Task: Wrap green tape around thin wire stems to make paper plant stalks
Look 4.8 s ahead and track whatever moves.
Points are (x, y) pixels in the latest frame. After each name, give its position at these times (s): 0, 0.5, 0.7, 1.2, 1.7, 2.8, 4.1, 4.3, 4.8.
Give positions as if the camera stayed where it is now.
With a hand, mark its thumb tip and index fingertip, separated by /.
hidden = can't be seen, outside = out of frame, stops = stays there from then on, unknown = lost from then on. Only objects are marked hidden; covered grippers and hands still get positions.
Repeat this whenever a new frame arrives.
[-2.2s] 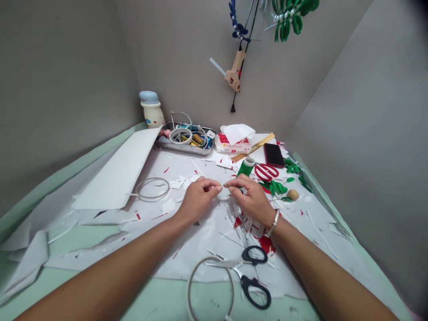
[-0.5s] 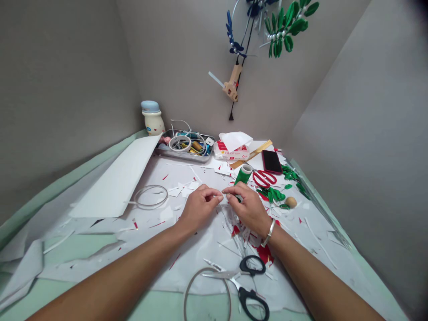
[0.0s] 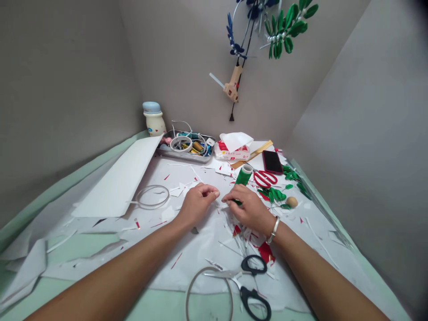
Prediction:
right hand: (230, 203)/(222, 203) (230, 202)/(222, 203) (231, 202)/(223, 203) (230, 200)/(223, 201) (233, 195)/(224, 192) (230, 204)/(222, 203) (230, 204)/(222, 203) (230, 205)/(221, 204) (230, 199)/(223, 200)

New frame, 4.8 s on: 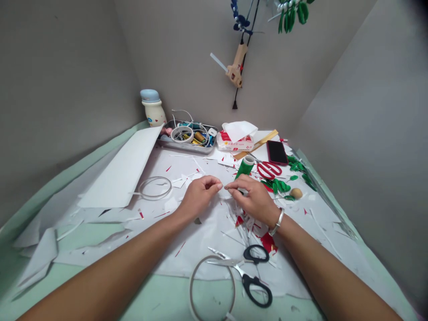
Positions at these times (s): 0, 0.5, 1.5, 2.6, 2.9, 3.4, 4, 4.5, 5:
left hand: (221, 185)/(222, 189) (221, 188)/(224, 191) (225, 191)/(228, 195) (220, 186)/(222, 188) (225, 191)/(228, 195) (224, 191)/(227, 195) (223, 189)/(225, 192) stops

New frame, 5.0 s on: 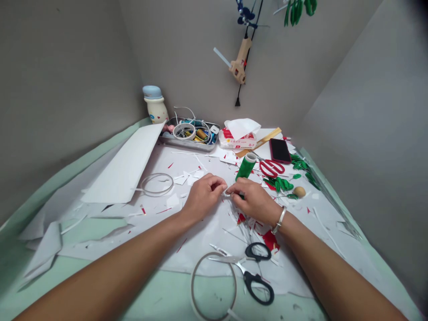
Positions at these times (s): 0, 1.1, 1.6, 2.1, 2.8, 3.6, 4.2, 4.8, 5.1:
right hand: (235, 195)/(227, 195) (237, 189)/(227, 186) (237, 188)/(229, 184) (238, 189)/(229, 186) (238, 190)/(227, 184) (238, 193)/(227, 190) (239, 190)/(228, 187) (238, 189)/(227, 184) (238, 192)/(227, 189)

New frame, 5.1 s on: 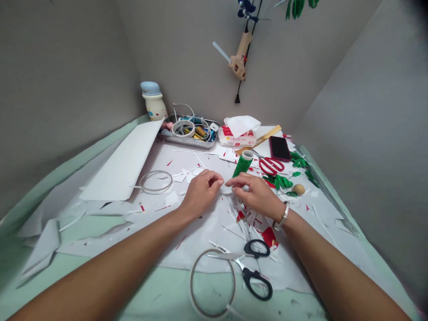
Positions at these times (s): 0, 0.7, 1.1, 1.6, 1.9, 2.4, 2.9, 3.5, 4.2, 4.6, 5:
green leaf on wire stem: (235, 187) (235, 182) (234, 182) (239, 183) (241, 185) (235, 188) (225, 192) (222, 194) (225, 191) (217, 184) (216, 186)
left hand: (221, 181)/(223, 184) (223, 183)/(225, 186) (221, 181)/(224, 184) (225, 182)/(225, 177) (220, 177)/(216, 168) (227, 179)/(229, 178) (227, 179)/(226, 182) (227, 181)/(228, 185) (227, 178)/(231, 179) (218, 169)/(220, 171) (220, 172)/(221, 174)
right hand: (237, 189)/(226, 186) (236, 185)/(225, 180) (235, 186)/(225, 182) (235, 182)/(224, 175) (236, 180)/(225, 171) (231, 184)/(223, 176) (237, 179)/(233, 162) (233, 180)/(230, 183) (230, 182)/(225, 182) (283, 143)/(273, 145) (220, 244)/(219, 240)

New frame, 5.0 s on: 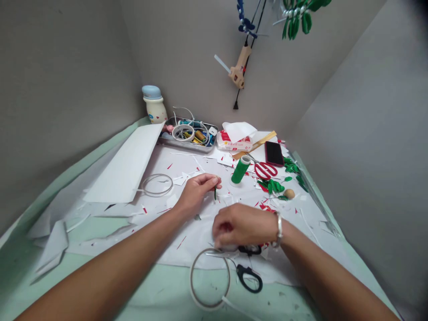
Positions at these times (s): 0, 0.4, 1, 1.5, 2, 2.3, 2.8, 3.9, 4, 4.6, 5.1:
thin white tape roll: (210, 277) (220, 248) (236, 179) (233, 196) (234, 200) (234, 201) (232, 201) (235, 203) (235, 204) (236, 200) (236, 199)
black-handled scissors: (239, 261) (249, 254) (247, 233) stops
green leaf on wire stem: (215, 192) (214, 191) (213, 190) (216, 194) (220, 201) (221, 202) (222, 203) hidden hidden hidden hidden
left hand: (220, 179)/(221, 181) (218, 178)/(219, 179) (217, 177)/(218, 179) (223, 182)/(223, 184) (228, 190)/(227, 191) (228, 191)/(228, 192) (229, 193)/(229, 192) (232, 194)/(233, 195) (233, 196)/(234, 197) (233, 198)/(236, 198) (231, 195)/(235, 194)
right hand: (219, 244)/(218, 241) (218, 228)/(216, 227) (249, 188)/(250, 187) (246, 191)/(247, 190) (242, 190)/(241, 189) (244, 191)/(244, 182) (231, 203)/(231, 191) (237, 196)/(235, 195) stops

